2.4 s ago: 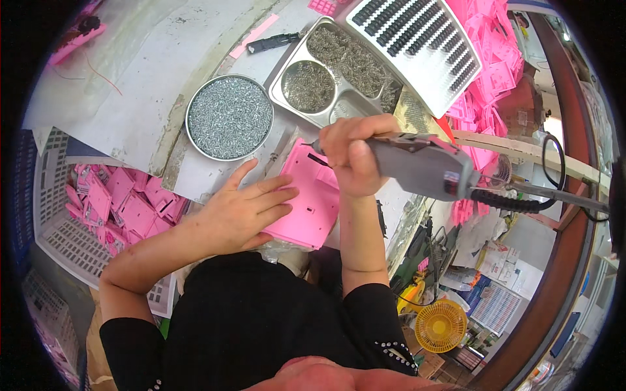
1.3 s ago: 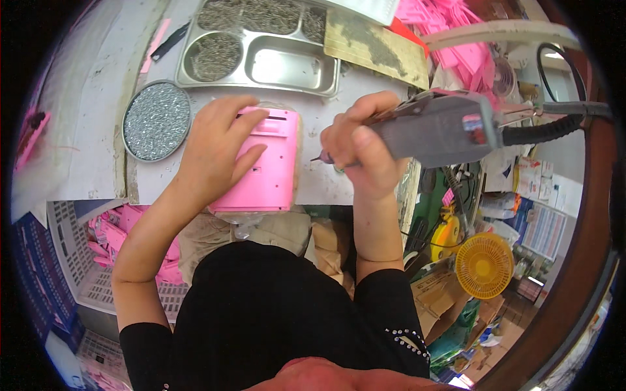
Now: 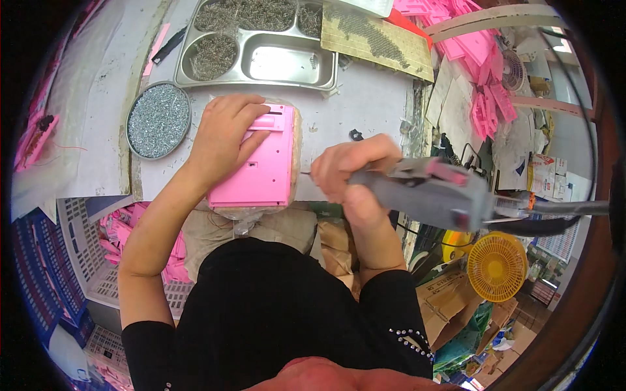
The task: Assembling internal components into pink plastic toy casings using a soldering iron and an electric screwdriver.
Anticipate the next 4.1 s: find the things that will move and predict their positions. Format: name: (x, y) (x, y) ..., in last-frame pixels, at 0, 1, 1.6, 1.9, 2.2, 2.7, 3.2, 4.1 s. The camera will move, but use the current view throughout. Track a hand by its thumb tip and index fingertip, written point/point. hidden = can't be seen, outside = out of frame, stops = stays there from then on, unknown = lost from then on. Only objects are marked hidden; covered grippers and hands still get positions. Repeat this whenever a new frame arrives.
grey electric screwdriver: (416, 191) (432, 77) (474, 18) stops
open pink toy casing with circuit board: (37, 140) (37, 140) (46, 98) (208, 120) (270, 159) (256, 153) stops
left hand: (260, 132)/(262, 109) (89, 184)/(85, 180) unknown
right hand: (340, 193)/(343, 162) (383, 72)/(392, 61) (370, 135)/(448, 97) (211, 184)/(215, 122) (290, 154)/(273, 158) (283, 149)/(303, 154) (278, 256)/(256, 221) (227, 216)/(227, 200)

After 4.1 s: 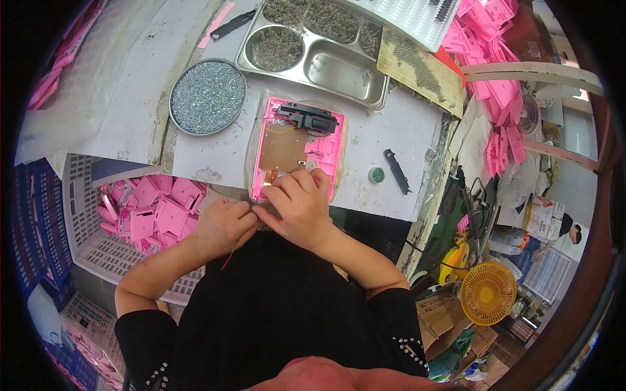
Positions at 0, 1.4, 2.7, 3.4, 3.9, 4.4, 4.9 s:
white plastic latch piece: hidden hidden hidden hidden hidden (376, 130) (416, 175)
left hand: (252, 226)/(247, 223) (252, 211)/(257, 201) (255, 205)/(260, 196) (250, 207)/(256, 196) (251, 208)/(256, 197) (333, 76)/(328, 73) (335, 110)/(338, 103)
right hand: (262, 208)/(267, 192) (438, 8)/(442, 9) (311, 197)/(316, 185) (308, 199)/(309, 188) (384, 141)/(382, 129) (384, 137)/(384, 132) (401, 172)/(413, 164)

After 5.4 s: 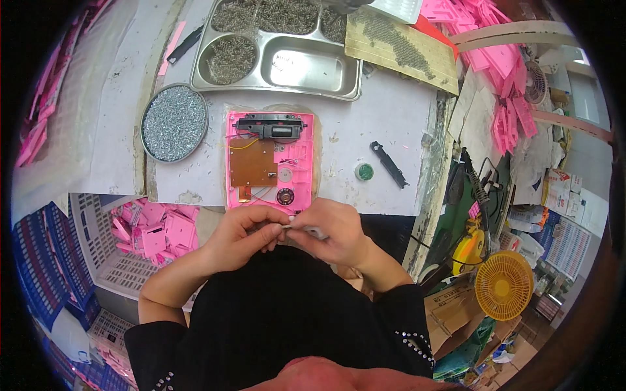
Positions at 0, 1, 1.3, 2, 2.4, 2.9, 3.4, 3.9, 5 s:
white plastic latch piece: (311, 231) (344, 197) (347, 193) (323, 180) (334, 179) (357, 180) (300, 179) (294, 177) (292, 176)
small metal spring: (287, 226) (323, 197) (325, 193) (300, 178) (311, 174) (335, 171) (280, 175) (278, 176) hidden
left hand: (279, 229)/(291, 224) (296, 172)/(293, 157) (294, 171)/(295, 157) (260, 200)/(266, 191) (270, 185)/(277, 168) (288, 177)/(293, 170) (259, 194)/(266, 186) (263, 193)/(267, 185) (259, 198)/(266, 186)
right hand: (290, 234)/(293, 220) (352, 206)/(340, 187) (355, 202)/(342, 184) (328, 193)/(328, 175) (336, 190)/(336, 173) (356, 194)/(358, 172) (312, 191)/(306, 176) (305, 185)/(300, 173) (359, 100)/(362, 91)

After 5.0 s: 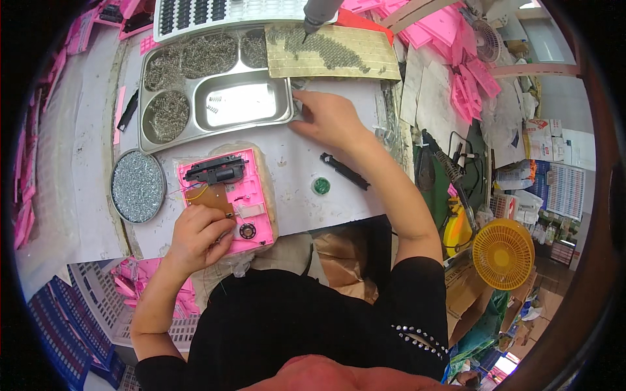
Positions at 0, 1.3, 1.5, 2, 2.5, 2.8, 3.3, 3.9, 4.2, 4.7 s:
grey plastic latch piece: (297, 106) (361, 152) (373, 170) (342, 185) (329, 184) (317, 202) (280, 228) (274, 243) (266, 240) (270, 211)
left hand: (229, 235)/(231, 224) (311, 54)/(306, 52) (316, 53)/(311, 50) (322, 118)/(323, 114) (251, 240)/(257, 233) (263, 245)/(261, 231) (268, 246)/(260, 227) (257, 247)/(250, 240) (250, 242)/(242, 239) (197, 202)/(187, 187)
right hand: (303, 116)/(305, 105) (364, 168)/(368, 162) (376, 183)/(379, 162) (341, 196)/(340, 173) (330, 190)/(326, 168) (316, 214)/(311, 186) (280, 245)/(271, 211) (270, 253)/(266, 237) (269, 248)/(261, 235) (275, 223)/(268, 204)

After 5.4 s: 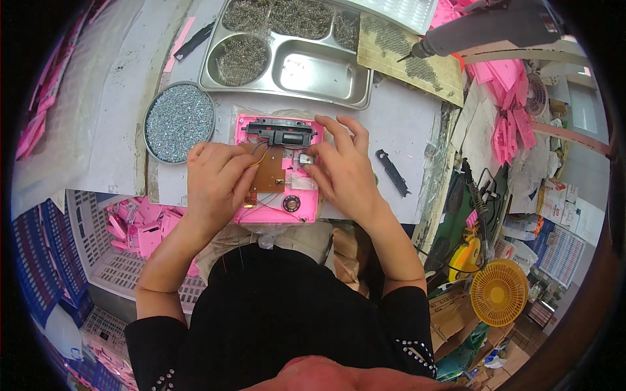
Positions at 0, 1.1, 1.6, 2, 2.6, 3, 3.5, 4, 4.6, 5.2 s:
grey plastic latch piece: (306, 159) (366, 183) (352, 183) (354, 182) (313, 163) (306, 163) (307, 160) hidden hidden (305, 160)
left hand: (250, 168)/(251, 161) (304, 154)/(306, 145) (281, 159)/(282, 154) (279, 168)/(281, 157) (284, 178)/(277, 164) (280, 186)/(280, 167) (229, 164)/(223, 144) (247, 166)/(244, 161) (254, 182)/(257, 167) (299, 158)/(301, 156)
right hand: (311, 167)/(314, 153) (361, 191)/(374, 179) (350, 192)/(362, 177) (351, 191)/(364, 176) (317, 172)/(321, 156) (310, 171)/(314, 156) (312, 169)/(315, 154) (272, 159)/(268, 145) (300, 161)/(300, 151) (308, 162)/(315, 155)

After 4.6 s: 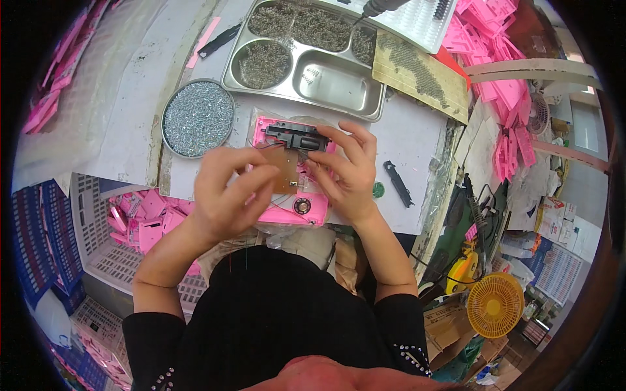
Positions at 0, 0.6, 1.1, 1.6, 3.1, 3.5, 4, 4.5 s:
black soldering iron: (476, 219) (476, 219) (476, 219) (476, 219) (368, 221) (365, 222) (371, 218) (373, 218)
left hand: (269, 181)/(275, 166) (312, 162)/(315, 160) (300, 167)/(302, 165) (292, 164)/(293, 161) (307, 174)/(310, 166) stops
right hand: (312, 166)/(314, 156) (320, 167)/(328, 161) (351, 175)/(355, 166) (480, 239)/(479, 236) (341, 217)/(357, 204) (343, 221)/(358, 210) (348, 217)/(365, 208) (348, 217)/(365, 206)

